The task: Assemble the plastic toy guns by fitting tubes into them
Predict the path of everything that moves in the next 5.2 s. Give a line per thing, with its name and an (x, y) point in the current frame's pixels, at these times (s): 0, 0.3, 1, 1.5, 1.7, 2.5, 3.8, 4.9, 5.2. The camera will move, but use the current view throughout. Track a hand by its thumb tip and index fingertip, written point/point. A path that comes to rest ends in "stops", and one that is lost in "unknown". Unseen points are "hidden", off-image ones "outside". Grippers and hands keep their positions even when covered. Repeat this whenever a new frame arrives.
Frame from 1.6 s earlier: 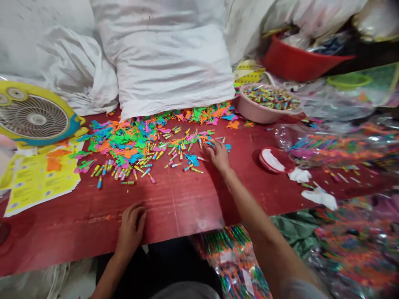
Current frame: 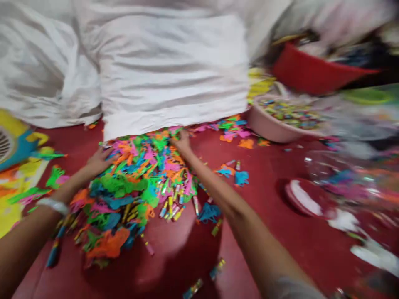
small bunch of green and pink toy guns: hidden (240, 127) (240, 127) (240, 127) (240, 127) (206, 156) (252, 175) stops
right hand: (171, 139)/(173, 134) (173, 145)/(173, 138) (224, 162)/(220, 157) (226, 174)/(223, 174) (231, 181)/(227, 181) (213, 162)/(212, 159) (241, 202)/(228, 192) (193, 212)/(192, 183) (255, 139)/(260, 136)

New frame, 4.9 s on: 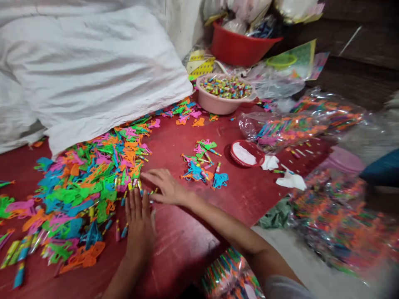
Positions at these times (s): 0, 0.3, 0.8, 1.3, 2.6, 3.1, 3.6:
heap of colorful toy guns: (81, 191) (81, 191) (81, 191) (81, 191) (81, 191) (81, 191) (104, 167)
left hand: (151, 206)/(145, 189) (172, 170)/(165, 160) (173, 168)/(168, 155) (173, 169)/(169, 154) (177, 169)/(168, 158) stops
right hand: (147, 195)/(138, 171) (200, 119)/(204, 115) (212, 113)/(216, 115) (196, 106)/(195, 108) unknown

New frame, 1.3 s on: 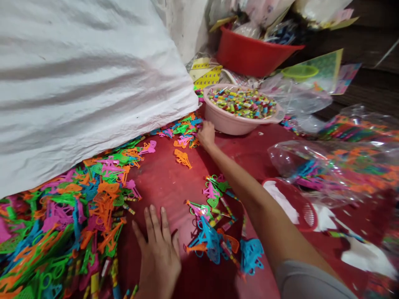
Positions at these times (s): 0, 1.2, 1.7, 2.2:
heap of colorful toy guns: (62, 220) (62, 220) (62, 220) (61, 231)

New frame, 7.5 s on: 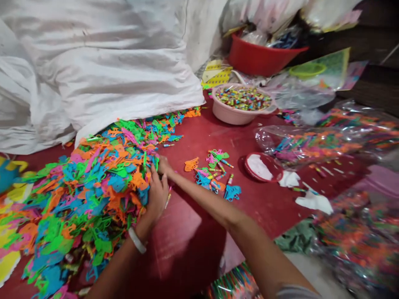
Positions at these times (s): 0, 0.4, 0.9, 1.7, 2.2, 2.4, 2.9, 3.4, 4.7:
pink plastic basin: (243, 104) (243, 104) (243, 104) (243, 102) (239, 112) (233, 121) (208, 134) (204, 131) (132, 71)
orange toy gun: (191, 164) (179, 174) (200, 211) stops
heap of colorful toy guns: (90, 191) (89, 199) (85, 206) stops
left hand: (164, 174)/(154, 162) (171, 196)/(165, 178) (178, 217)/(176, 200) (195, 201)/(189, 182) (196, 202)/(189, 182) (196, 202)/(186, 183) (172, 168)/(170, 161) (163, 163)/(174, 157) unknown

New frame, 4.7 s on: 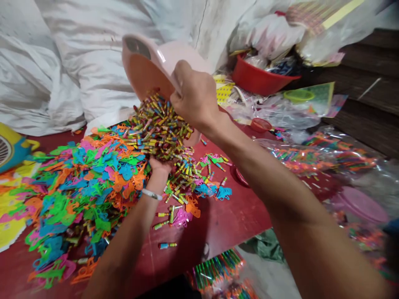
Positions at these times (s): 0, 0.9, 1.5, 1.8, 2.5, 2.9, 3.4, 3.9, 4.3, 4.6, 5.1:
pink plastic basin: (165, 83) (281, 59) (247, 128) (244, 128) (241, 132) stops
orange toy gun: (193, 208) (193, 208) (193, 208) (193, 208) (193, 208) (187, 213) (179, 220) (169, 228) (168, 242) stops
green and yellow tube: hidden hidden hidden hidden hidden hidden hidden hidden hidden (174, 208) (180, 226)
right hand: (174, 94)/(173, 83) (314, 84)/(335, 81) (250, 125)/(257, 127) (224, 144)/(227, 143) (145, 224)/(149, 205) (162, 202)/(169, 186) (152, 191)/(159, 175) (175, 233)/(174, 217) (167, 216)/(164, 215) (172, 211)/(170, 208) (162, 217)/(160, 215)

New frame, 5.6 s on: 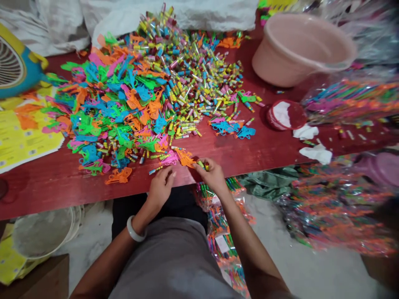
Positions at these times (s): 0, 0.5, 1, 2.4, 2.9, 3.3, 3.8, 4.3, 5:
orange toy gun: (185, 158) (167, 174) (166, 180) (206, 150) (216, 155) stops
pink toy gun: (170, 159) (170, 159) (170, 159) (170, 159) (170, 159) (173, 169) (168, 177) (169, 179) (208, 140)
green and yellow tube: (202, 164) (179, 177) (172, 172) hidden (218, 149) stops
green and yellow tube: hidden hidden hidden (218, 155) (178, 158) (186, 173) (178, 171) (178, 174) hidden
left hand: (175, 173)/(175, 167) (167, 169)/(164, 166) (169, 172)/(165, 171) (165, 166)/(163, 165) (161, 170)/(164, 167) (169, 170)/(170, 173) (172, 170)/(170, 170) (173, 172)/(169, 173) (153, 160)/(155, 156)
right hand: (193, 164)/(195, 166) (174, 177)/(174, 170) (173, 174)/(170, 170) (209, 156)/(208, 149) (176, 159)/(174, 155) (181, 175)/(177, 168) (177, 172)/(175, 169) (175, 175)/(174, 175) (181, 149)/(180, 146)

